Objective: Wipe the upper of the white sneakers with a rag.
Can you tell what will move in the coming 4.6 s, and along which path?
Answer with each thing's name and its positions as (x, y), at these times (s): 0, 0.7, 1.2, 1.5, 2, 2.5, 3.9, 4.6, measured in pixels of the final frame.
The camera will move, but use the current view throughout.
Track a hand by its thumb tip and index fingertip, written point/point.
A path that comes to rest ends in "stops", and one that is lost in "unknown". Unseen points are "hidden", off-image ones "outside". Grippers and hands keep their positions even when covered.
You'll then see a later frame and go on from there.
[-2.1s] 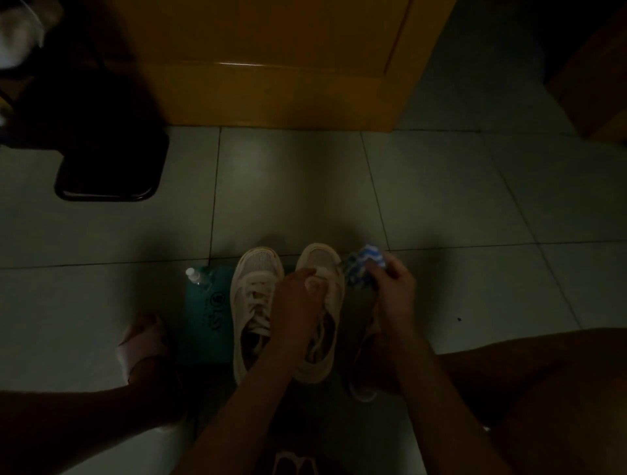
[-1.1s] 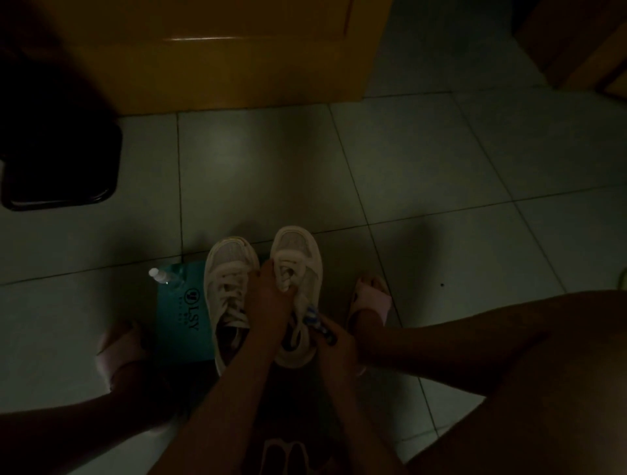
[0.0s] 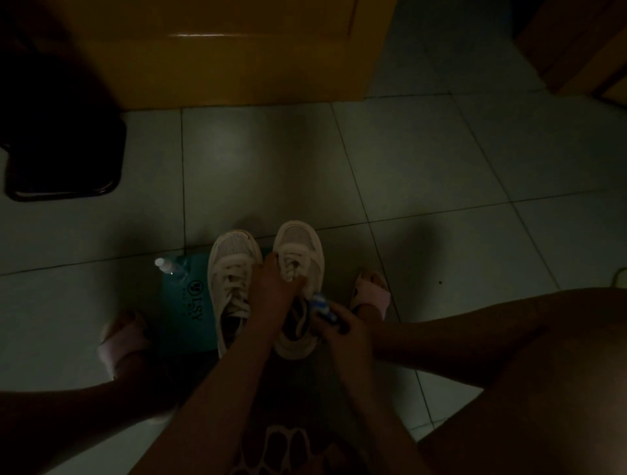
blue and white striped rag: (326, 312) (246, 214) (246, 230) (250, 261) (226, 223) (256, 222) (244, 263) (230, 251)
white lace-up sneaker: (234, 291) (240, 299) (238, 298) (237, 300) (231, 299) (232, 299) (227, 300) (223, 299)
left hand: (308, 272)/(284, 257) (257, 277)/(218, 262) (242, 284)/(212, 267) (236, 279)/(215, 270) (221, 286)/(201, 268) (221, 287)/(201, 270) (218, 286)/(201, 268) (212, 286)/(199, 269)
right hand: (312, 321)/(314, 303) (240, 225)/(241, 213) (241, 232)/(244, 228) (245, 262)/(244, 259) (225, 225)/(226, 221) (259, 213)/(258, 204) (247, 267)/(241, 258) (236, 252)/(228, 234)

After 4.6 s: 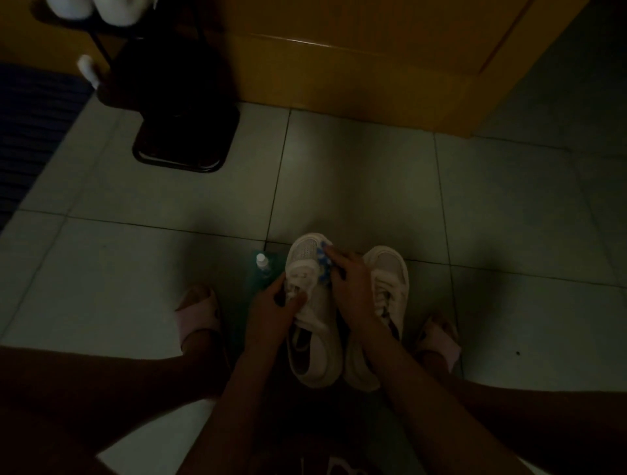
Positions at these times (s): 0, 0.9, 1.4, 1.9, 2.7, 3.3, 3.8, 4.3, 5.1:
blue and white striped rag: (325, 262) (314, 281) (332, 290) (329, 372) (327, 269) (292, 241) (332, 233) (328, 237) (307, 263)
white lace-up sneaker: (312, 309) (313, 310) (314, 309) (317, 312) (316, 327) (313, 314) (315, 314) stops
left hand: (304, 293)/(292, 271) (306, 288)/(297, 270) (304, 293)/(292, 270) (311, 292)/(296, 274) (310, 254)/(313, 261) (288, 232)/(283, 224) (331, 228)/(332, 222) (326, 237)/(327, 231) (303, 275)/(299, 266)
right hand: (332, 265)/(328, 245) (321, 298)/(313, 277) (332, 302)/(328, 282) (327, 380)/(313, 365) (323, 277)/(330, 256) (278, 288)/(332, 253) (307, 289)/(336, 252) (315, 281)/(342, 255) (322, 285)/(343, 252)

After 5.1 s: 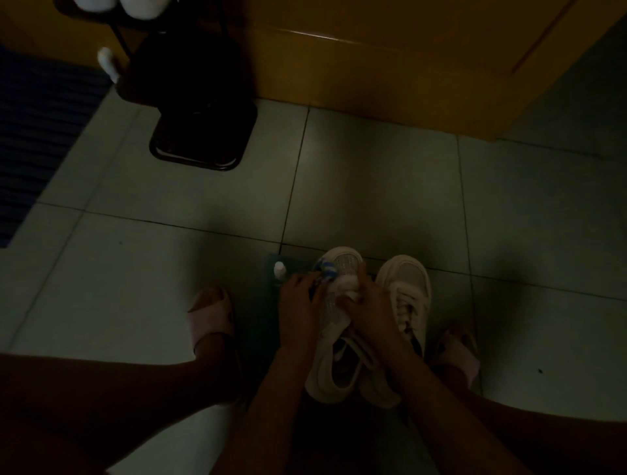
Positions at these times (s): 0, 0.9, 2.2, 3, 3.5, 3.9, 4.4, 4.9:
blue and white striped rag: (325, 270) (358, 243) (343, 248) (324, 279) (320, 311) (314, 315) (317, 326) (315, 351)
left hand: (321, 283)/(317, 273) (355, 240)/(355, 237) (341, 244)/(341, 242) (321, 288)/(320, 281) (318, 318)/(318, 312) (315, 320)/(315, 315) (317, 331)/(316, 325) (309, 354)/(312, 346)
right hand: (340, 294)/(363, 259) (339, 292)/(362, 257) (336, 293)/(359, 260) (337, 296)/(358, 263) (336, 294)/(358, 260) (327, 303)/(359, 273) (340, 292)/(362, 263) (321, 303)/(363, 266)

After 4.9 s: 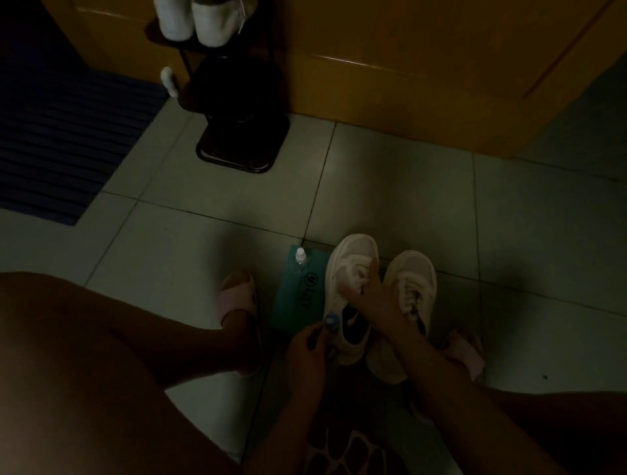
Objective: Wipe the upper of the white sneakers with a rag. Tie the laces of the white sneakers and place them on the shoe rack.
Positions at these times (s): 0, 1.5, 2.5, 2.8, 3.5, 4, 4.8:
blue and white striped rag: (330, 325) (375, 329) (356, 352) (347, 362) (328, 301) (313, 305) (317, 320)
left hand: (325, 326)/(328, 321) (351, 303)/(360, 312) (350, 330)/(346, 319) (342, 329)/(337, 317) (327, 300)/(326, 299) (305, 303)/(299, 289) (366, 279)/(369, 274)
right hand: (338, 283)/(377, 257) (382, 331)/(384, 321) (343, 365)/(358, 345) (335, 372)/(351, 354) (320, 323)/(324, 298) (368, 302)/(373, 290) (371, 249)/(371, 255)

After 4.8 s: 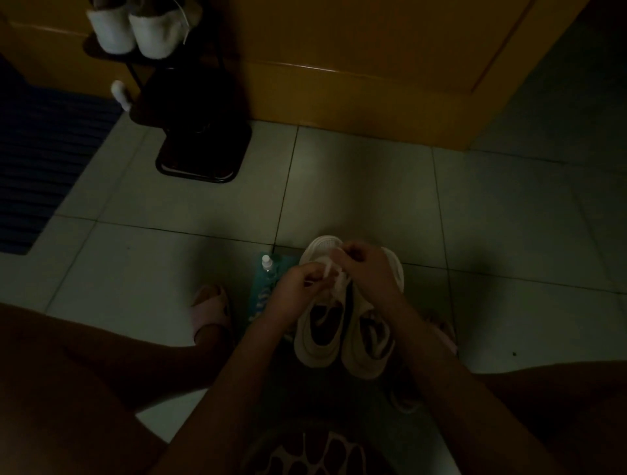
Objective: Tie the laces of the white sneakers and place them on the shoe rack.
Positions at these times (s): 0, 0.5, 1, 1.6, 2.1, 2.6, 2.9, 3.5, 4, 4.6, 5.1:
left hand: (331, 280)/(335, 275) (307, 263)/(313, 265) (312, 262)/(320, 263) (342, 280)/(343, 276) (325, 260)/(328, 268) (323, 270)/(323, 257) (325, 270)/(325, 261) (331, 272)/(328, 263) (330, 273)/(330, 263) (322, 263)/(322, 260) (307, 266)/(295, 272)
right hand: (332, 250)/(333, 255) (334, 303)/(323, 290) (331, 281)/(332, 285) (336, 210)/(334, 220) (343, 259)/(340, 261) (345, 272)/(337, 265) (336, 273)/(328, 253) (355, 253)/(352, 248) (338, 272)/(333, 263) (334, 275)/(332, 267) (342, 286)/(345, 276)

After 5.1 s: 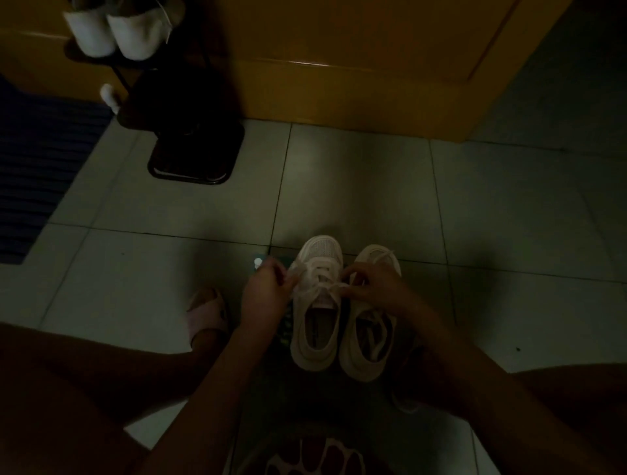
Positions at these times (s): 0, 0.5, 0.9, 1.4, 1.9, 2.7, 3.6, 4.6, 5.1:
left hand: (299, 269)/(287, 275) (297, 286)/(302, 292) (305, 249)/(313, 262) (323, 266)/(334, 261) (326, 263)/(333, 267) (321, 274)/(320, 267) (313, 274)/(315, 270) (291, 279)/(286, 276) (355, 293)/(363, 284)
right hand: (336, 288)/(339, 276) (352, 285)/(353, 282) (351, 283)/(353, 278) (324, 259)/(325, 246) (332, 266)/(330, 261) (332, 278)/(328, 271) (326, 275)/(323, 272) (361, 280)/(359, 276) (374, 313)/(388, 319)

